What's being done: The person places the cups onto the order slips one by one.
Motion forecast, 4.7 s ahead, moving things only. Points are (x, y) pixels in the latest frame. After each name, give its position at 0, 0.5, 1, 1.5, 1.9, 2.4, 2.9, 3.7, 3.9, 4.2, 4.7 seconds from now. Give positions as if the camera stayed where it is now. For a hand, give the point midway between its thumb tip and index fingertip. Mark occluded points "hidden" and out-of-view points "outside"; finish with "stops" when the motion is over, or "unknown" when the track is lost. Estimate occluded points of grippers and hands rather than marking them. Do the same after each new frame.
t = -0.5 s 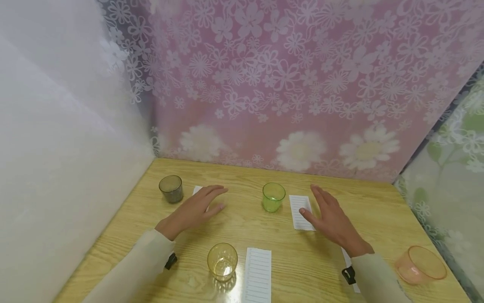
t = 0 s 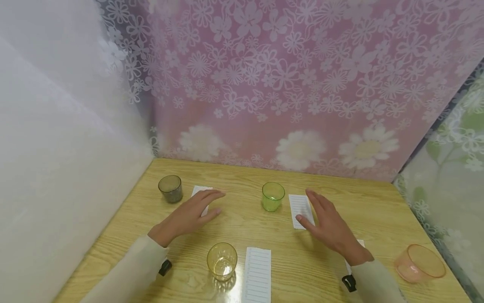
yellow transparent cup: (222, 262) (222, 262) (222, 262) (222, 262) (222, 262) (222, 262) (222, 259) (223, 259) (223, 259) (223, 258) (234, 253)
white lined order slip: (257, 275) (257, 275) (257, 275) (257, 275) (257, 275) (257, 275) (257, 275) (257, 274) (256, 273) (253, 270) (245, 266)
left hand: (228, 203) (224, 210) (223, 220) (223, 230) (226, 240) (226, 252) (228, 257) (229, 258) (229, 258) (229, 257) (240, 253)
right hand: (306, 203) (303, 215) (296, 225) (286, 238) (278, 250) (273, 265) (271, 270) (271, 273) (270, 271) (267, 268) (260, 264)

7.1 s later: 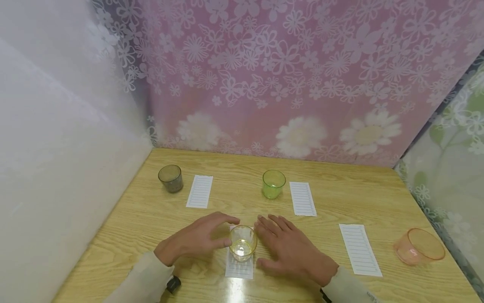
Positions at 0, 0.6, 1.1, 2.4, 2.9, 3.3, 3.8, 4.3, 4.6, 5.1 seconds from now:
left hand: (241, 229) (229, 213) (213, 199) (184, 170) (179, 167) (173, 167) (173, 166) (175, 170) stops
right hand: (261, 240) (262, 218) (256, 203) (232, 191) (225, 189) (219, 187) (216, 187) (213, 188) unknown

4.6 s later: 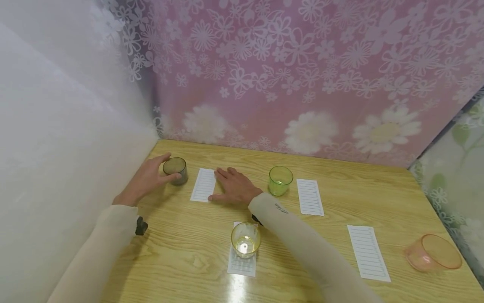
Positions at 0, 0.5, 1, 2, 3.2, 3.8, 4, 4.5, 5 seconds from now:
dark gray transparent cup: (175, 171) (176, 170) (175, 171) (192, 170) (212, 177) stops
white lined order slip: (203, 185) (203, 185) (204, 185) (206, 187) (211, 192) stops
left hand: (181, 164) (183, 165) (182, 166) (199, 165) (217, 173) (217, 171) (218, 169) (228, 164) (248, 166)

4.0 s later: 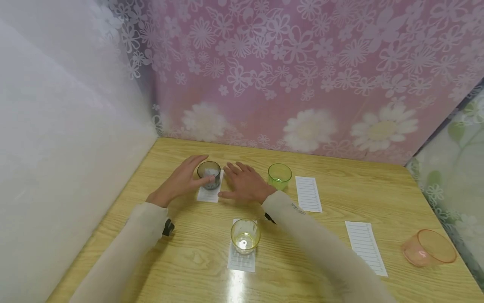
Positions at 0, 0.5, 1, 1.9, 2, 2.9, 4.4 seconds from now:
left hand: (217, 166) (226, 162) (246, 164) (268, 168) (269, 169) (283, 174) (286, 174)
right hand: (226, 181) (242, 169) (261, 165) unknown

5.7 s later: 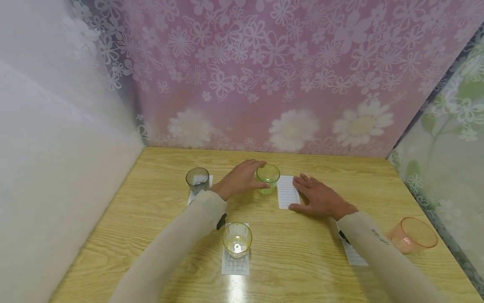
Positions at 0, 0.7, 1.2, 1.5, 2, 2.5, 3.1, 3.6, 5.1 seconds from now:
white lined order slip: (288, 192) (273, 195) (269, 197) stops
left hand: (273, 174) (277, 174) (278, 177) (277, 178) (276, 177) (278, 172) (291, 176) (314, 183) (342, 218)
right hand: (297, 193) (283, 194) (278, 194) (278, 195) (281, 194) (289, 187) (301, 186) (318, 189) (376, 202)

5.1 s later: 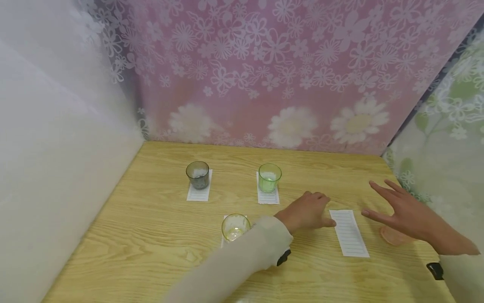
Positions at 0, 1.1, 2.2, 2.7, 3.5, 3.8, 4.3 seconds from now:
pink transparent cup: (396, 235) (396, 235) (384, 217) (354, 206) (334, 207) stops
white lined order slip: (349, 232) (352, 232) (339, 223) (331, 222) stops
left hand: (337, 212) (346, 231) (334, 223) (328, 219) unknown
right hand: (370, 196) (404, 214) (385, 212) (356, 203) (336, 203) (336, 202) (330, 190)

